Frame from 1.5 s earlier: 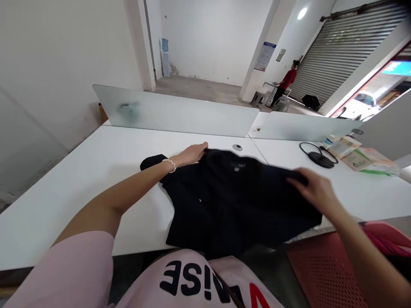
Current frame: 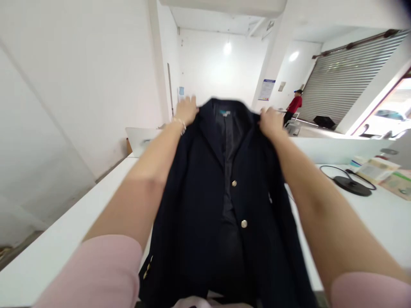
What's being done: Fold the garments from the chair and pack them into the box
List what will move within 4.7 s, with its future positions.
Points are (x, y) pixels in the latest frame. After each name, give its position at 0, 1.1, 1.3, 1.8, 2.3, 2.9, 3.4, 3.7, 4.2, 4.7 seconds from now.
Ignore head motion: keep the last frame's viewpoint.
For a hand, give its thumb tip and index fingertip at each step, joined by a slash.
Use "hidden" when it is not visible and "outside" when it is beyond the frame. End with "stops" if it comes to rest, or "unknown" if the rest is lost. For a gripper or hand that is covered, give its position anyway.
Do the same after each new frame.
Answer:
navy blazer with gold buttons: (223, 205) (215, 231) (216, 218) (217, 219) (218, 221) (220, 224) (218, 222) stops
left hand: (199, 113)/(193, 104) (193, 190)/(191, 184) (194, 182)/(193, 178) (214, 182)/(216, 175) (229, 178)/(226, 174) (234, 173)/(230, 175) unknown
right hand: (248, 130)/(250, 125) (232, 201)/(231, 193) (234, 192)/(234, 185) (229, 210)/(226, 203) (236, 281)/(244, 278) (246, 271)/(244, 277) (235, 275)/(235, 274) (226, 279)/(227, 275) (235, 266)/(234, 268) (290, 262)/(292, 257)

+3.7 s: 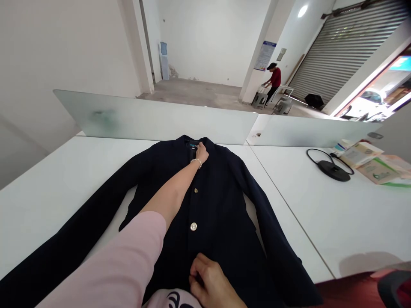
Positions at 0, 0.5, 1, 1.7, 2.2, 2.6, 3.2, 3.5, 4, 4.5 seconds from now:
left hand: (206, 152)/(204, 142) (221, 169)/(221, 163) (226, 185)/(226, 176) (190, 165)/(193, 162) (183, 169)/(193, 164) (180, 167)/(186, 164) (183, 171)/(189, 161) (200, 189)/(204, 179) (200, 194)/(205, 188) (214, 220)/(217, 221)
right hand: (190, 284)/(191, 281) (200, 273)/(199, 274) (263, 262)/(266, 251) (199, 282)/(194, 279) (178, 290)/(174, 278) outside/(154, 296) (216, 280)/(215, 266) (289, 249)/(298, 244) (353, 210)/(352, 211) (220, 212)/(218, 209)

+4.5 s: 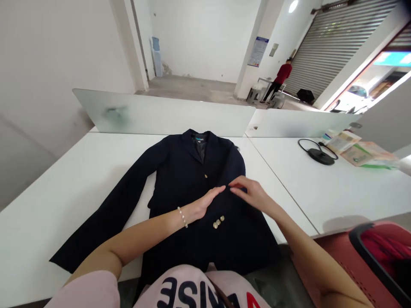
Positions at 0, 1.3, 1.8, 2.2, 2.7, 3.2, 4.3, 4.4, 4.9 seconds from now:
left hand: (228, 192)/(228, 195) (176, 149)/(177, 143) (174, 150)/(173, 145) (126, 182)/(123, 176) (103, 205)/(99, 215) (177, 191)/(184, 185) (155, 159)/(161, 159) (154, 159)/(161, 160) (158, 161)/(163, 159)
right hand: (232, 186)/(229, 185) (240, 143)/(243, 141) (219, 153)/(219, 150) (219, 153)/(219, 151) (186, 169)/(182, 164) (201, 188)/(194, 189) (204, 224)/(190, 226) (203, 220)/(195, 226) (215, 219)/(216, 225)

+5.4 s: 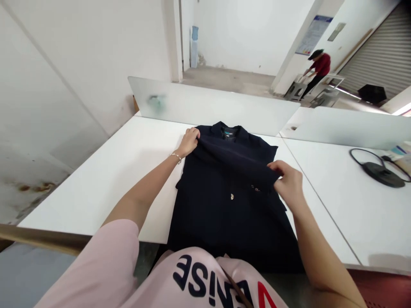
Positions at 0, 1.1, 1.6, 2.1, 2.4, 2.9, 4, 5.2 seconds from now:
navy blazer with gold buttons: (230, 192) (230, 195) (230, 195) (230, 195) (231, 185) (237, 170) (231, 203) (231, 200)
left hand: (194, 141)/(200, 138) (223, 149)/(224, 145) (206, 132)/(202, 127) (209, 136)/(204, 128) (211, 120)/(206, 109) (198, 143)/(192, 131) (200, 151)/(195, 153) (234, 194)/(240, 182)
right hand: (268, 174)/(268, 173) (239, 148)/(241, 143) (257, 141)/(261, 139) (257, 145)/(262, 143) (269, 130)/(274, 127) (299, 161)/(306, 155) (270, 164)/(272, 168) (300, 219)/(298, 217)

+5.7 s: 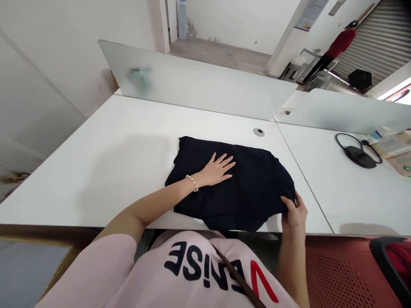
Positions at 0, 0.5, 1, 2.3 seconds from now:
navy blazer with gold buttons: (230, 182) (228, 180) (201, 177) (200, 184)
left hand: (230, 175)/(235, 163) (214, 167)/(219, 162) (189, 138)/(189, 139) (181, 165)/(170, 161)
right hand: (279, 194)/(288, 188) (263, 179)/(280, 160) (186, 204)/(174, 190) (216, 187)/(225, 171)

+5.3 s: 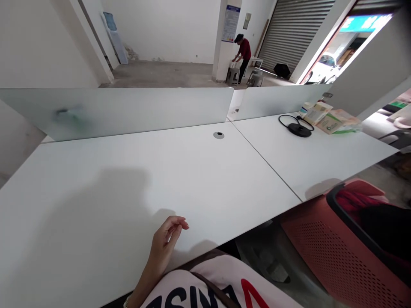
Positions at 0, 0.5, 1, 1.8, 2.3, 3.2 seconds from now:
black garment: (387, 228) hidden hidden (198, 185) (184, 208) (180, 216)
left hand: (181, 223)/(184, 223) (185, 223)/(189, 223) (170, 220)/(171, 213) (136, 197)/(134, 184) (107, 237)/(112, 230) (170, 224)/(176, 212)

